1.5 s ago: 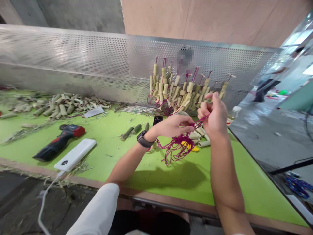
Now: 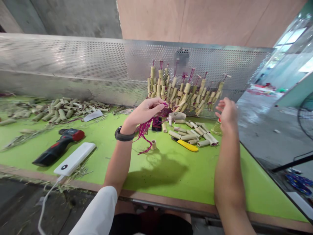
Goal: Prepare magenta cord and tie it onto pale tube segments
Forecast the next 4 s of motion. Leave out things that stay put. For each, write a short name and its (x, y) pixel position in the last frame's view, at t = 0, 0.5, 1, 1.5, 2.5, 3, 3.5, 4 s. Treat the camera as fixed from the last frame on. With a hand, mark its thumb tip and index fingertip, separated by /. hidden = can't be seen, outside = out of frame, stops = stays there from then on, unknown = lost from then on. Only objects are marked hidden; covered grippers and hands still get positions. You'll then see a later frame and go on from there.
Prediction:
magenta cord bundle: (145, 127) (148, 128) (160, 111) (160, 111) (161, 115) (149, 129) (153, 131) (151, 127)
left hand: (166, 105)/(164, 110) (171, 111)/(168, 116) (171, 111)/(167, 118) (168, 108)/(167, 113) (172, 110)/(169, 116) (171, 112)/(170, 117) (171, 114)/(169, 118) (165, 110)/(163, 113)
right hand: (219, 94)/(218, 100) (183, 98)/(177, 106) (183, 96)/(180, 105) (192, 94)/(187, 104) (179, 98)/(174, 106) (173, 102)/(170, 108) (173, 101)/(175, 110) (183, 99)/(183, 107)

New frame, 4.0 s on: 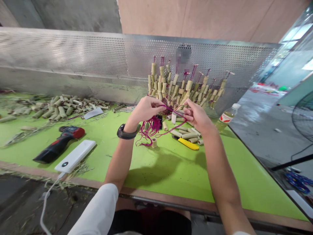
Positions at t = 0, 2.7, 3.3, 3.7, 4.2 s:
magenta cord bundle: (152, 125) (186, 164) (186, 164) (150, 128) (144, 121)
left hand: (167, 108)/(165, 111) (157, 98)/(153, 103) (196, 130)/(193, 137) (163, 114)/(158, 121) (155, 102)/(156, 108)
right hand: (185, 97)/(184, 105) (290, 100)/(301, 96) unknown

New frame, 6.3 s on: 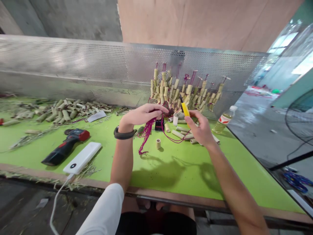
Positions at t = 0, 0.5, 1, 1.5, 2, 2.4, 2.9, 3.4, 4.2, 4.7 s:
magenta cord bundle: (148, 127) (158, 118) (154, 120) (160, 125) (165, 121) (170, 110) (171, 110) (168, 110) (168, 110) (169, 116)
yellow and black utility knife: (186, 111) (171, 101) (169, 106) (178, 112) (181, 116) (184, 120) (186, 120) (186, 121) (181, 121) (182, 123)
left hand: (166, 113)/(169, 114) (172, 103)/(174, 102) (168, 100)/(169, 106) (173, 108)/(173, 114) unknown
right hand: (185, 116)/(183, 114) (174, 115)/(170, 106) (168, 113)/(164, 120) (189, 101)/(179, 111) (203, 95)/(182, 101) (194, 97)/(181, 102) (185, 104)/(183, 114) (181, 107)/(189, 120) (178, 108)/(177, 111) (178, 108)/(183, 113)

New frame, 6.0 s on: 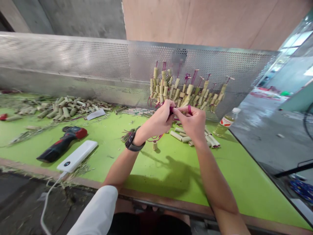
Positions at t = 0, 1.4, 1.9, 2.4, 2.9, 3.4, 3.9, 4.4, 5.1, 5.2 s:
magenta cord bundle: (170, 112) (171, 112) (161, 124) (162, 128) (164, 123) (165, 126) (164, 126) (163, 124) (166, 125) (164, 126)
yellow and black utility knife: hidden hidden (168, 125) (169, 125) (172, 128) (177, 130) (185, 132) (195, 132) (199, 131) (199, 131)
left hand: (173, 115)/(174, 112) (168, 97)/(175, 108) (160, 89)/(170, 105) (161, 89)/(167, 103) (166, 94)/(165, 103) (176, 101)/(177, 103) (182, 108)/(175, 111) (173, 112)/(176, 108) (177, 112)/(174, 108) (175, 111)/(172, 108)
right hand: (173, 109)/(174, 112) (176, 112)/(182, 122) (170, 114)/(180, 123) (166, 120)/(179, 119) (166, 118)/(178, 121) (179, 116)/(185, 117) (182, 112)/(183, 112) (190, 110)/(184, 108) (195, 109)/(185, 114) (194, 109)/(185, 114)

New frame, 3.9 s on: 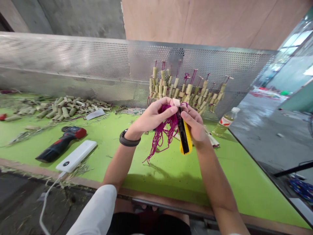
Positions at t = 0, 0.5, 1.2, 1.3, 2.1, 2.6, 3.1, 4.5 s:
magenta cord bundle: hidden hidden hidden hidden (156, 127) (156, 126) (155, 124) (161, 107)
yellow and black utility knife: (183, 132) (193, 131) (196, 130) (196, 130) (187, 131) (181, 128) (181, 128) (175, 127)
left hand: (180, 108)/(173, 111) (172, 112)/(174, 107) (176, 111)/(172, 107) (174, 110)/(170, 108) (169, 103)/(166, 103) (170, 103)/(167, 104) (171, 103)/(167, 104) (171, 105)/(162, 107)
right hand: (180, 112)/(181, 112) (188, 109)/(182, 108) (193, 108)/(184, 113) (192, 108)/(183, 114) (183, 112)/(183, 111) (178, 114)/(181, 112) (177, 115)/(180, 113) (167, 113)/(178, 114)

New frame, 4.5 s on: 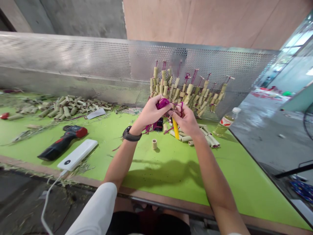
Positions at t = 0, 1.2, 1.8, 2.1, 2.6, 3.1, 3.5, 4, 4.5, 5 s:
magenta cord bundle: (162, 106) (160, 109) (155, 105) (146, 103) (125, 125) (133, 123) stops
yellow and black utility knife: (175, 127) (175, 128) (157, 116) stops
short magenta cord piece: hidden hidden (185, 110) (187, 114) (188, 116) (172, 143) (174, 148) (174, 149) (173, 150) (174, 147)
left hand: (171, 104)/(163, 107) (173, 109)/(161, 110) (165, 105)/(157, 106) (153, 101)/(150, 103) (155, 119)/(151, 121) (164, 132)/(156, 130) (162, 127)/(152, 126) (159, 121)/(153, 125) (154, 119)/(153, 120) (153, 119)/(151, 118)
right hand: (168, 112)/(179, 114) (166, 116)/(178, 114) (181, 109)/(190, 111) (183, 108)/(191, 111) (182, 110)/(190, 114) (167, 139)/(176, 142) (170, 147)/(175, 154) (171, 146)/(174, 154) (172, 146)/(173, 154) (172, 145)/(171, 150)

